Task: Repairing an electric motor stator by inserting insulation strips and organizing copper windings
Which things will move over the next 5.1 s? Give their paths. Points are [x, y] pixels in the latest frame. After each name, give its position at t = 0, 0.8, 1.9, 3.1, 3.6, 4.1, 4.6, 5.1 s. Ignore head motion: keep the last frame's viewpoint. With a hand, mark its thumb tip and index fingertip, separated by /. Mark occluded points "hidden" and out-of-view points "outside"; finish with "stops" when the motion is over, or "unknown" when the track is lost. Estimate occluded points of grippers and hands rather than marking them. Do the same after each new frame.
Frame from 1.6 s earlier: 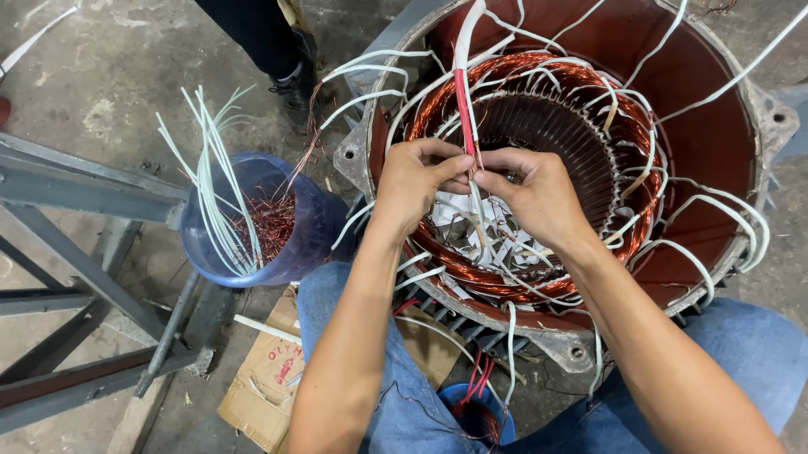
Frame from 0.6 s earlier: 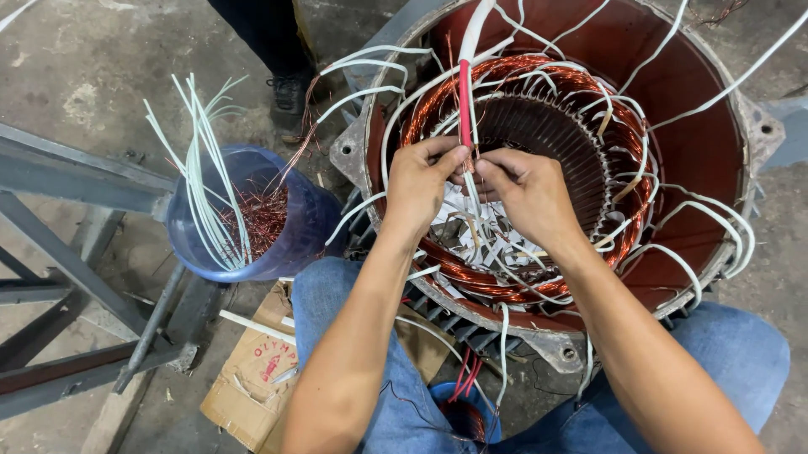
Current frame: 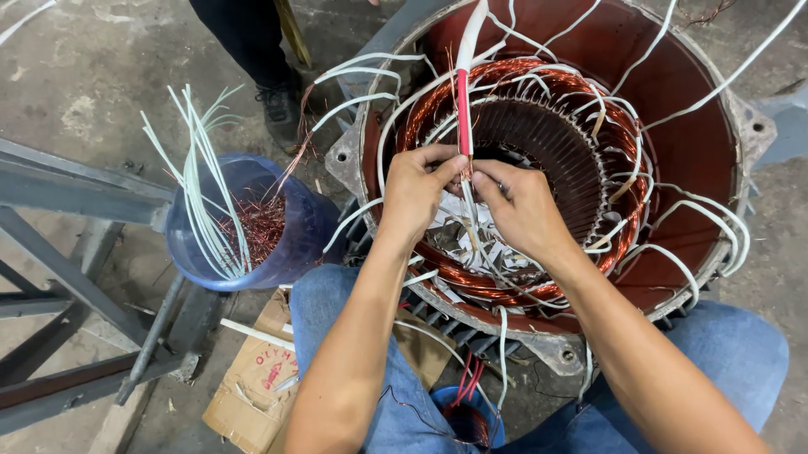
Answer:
red cable with white sleeve: [462, 76] [458, 84] [440, 93] [434, 96] [436, 100] [428, 94] [431, 94] [434, 99]
white-sleeved winding leads: [473, 217] [480, 223] [511, 272] hidden hidden [462, 236] [477, 272] [481, 251]
left hand: [467, 156]/[464, 149] [468, 161]/[463, 150] [477, 178]/[467, 175] [462, 179]/[460, 176] [465, 185]/[461, 176] [447, 178]/[440, 181] [451, 179]/[441, 179] [454, 176]/[448, 180]
right hand: [472, 174]/[460, 166] [464, 173]/[452, 177] [477, 186]/[467, 186] [471, 188]/[460, 187] [472, 196]/[463, 191] [452, 215]/[452, 196] [456, 200]/[446, 195] [463, 189]/[459, 196]

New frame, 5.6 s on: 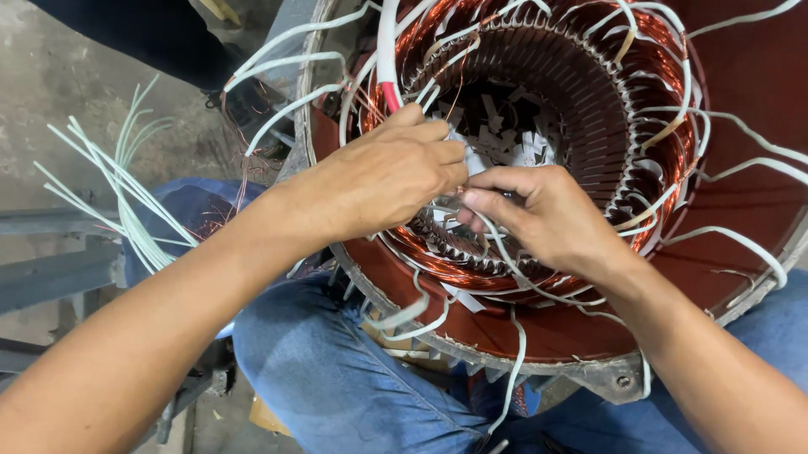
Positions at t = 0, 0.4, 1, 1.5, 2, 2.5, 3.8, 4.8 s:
red cable with white sleeve: [389, 88] [386, 79] [380, 79] [382, 77] [395, 77] [406, 103] [378, 65] [375, 67]
white-sleeved winding leads: [501, 247] [502, 241] [500, 240] [496, 238] [484, 243] [484, 243] [495, 229] [493, 239]
thin copper binding wire: hidden hidden [553, 158] [516, 169] [496, 178] [500, 170] [493, 112] [493, 103]
left hand: [447, 186]/[442, 192] [446, 181]/[435, 192] [434, 174]/[436, 187] [437, 182]/[437, 181] [427, 183]/[456, 148] [378, 199]/[347, 153] [450, 110]/[443, 109] [435, 110]/[436, 110]
right hand: [470, 197]/[460, 204] [507, 225]/[487, 220] [635, 148]/[632, 126] [598, 189]/[555, 144] [530, 192]/[519, 167] [541, 188]/[528, 150] [521, 102]/[521, 101] [544, 123]/[547, 30]

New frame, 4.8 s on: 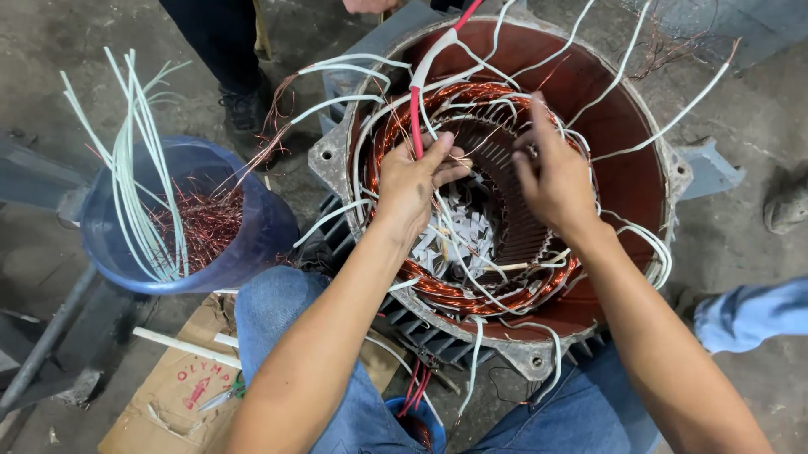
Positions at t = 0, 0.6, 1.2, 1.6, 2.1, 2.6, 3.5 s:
red cable with white sleeve: [415, 95] [428, 97] [431, 105] [443, 102] [435, 95] [425, 95] [478, 71]
thin copper binding wire: [485, 141] [481, 160] [480, 167] [491, 157] [491, 147] [491, 136] hidden
left hand: [448, 133]/[444, 138] [416, 158]/[431, 154] [436, 174]/[410, 146] [487, 156]/[496, 131] [497, 149]/[497, 143] [482, 154]/[481, 152] [419, 133]/[439, 106]
right hand: [514, 163]/[530, 101] [469, 228]/[464, 204] [486, 205]/[484, 193] [506, 154]/[495, 155] [526, 187]/[496, 124] [649, 56]/[666, 24] [516, 215]/[507, 204]

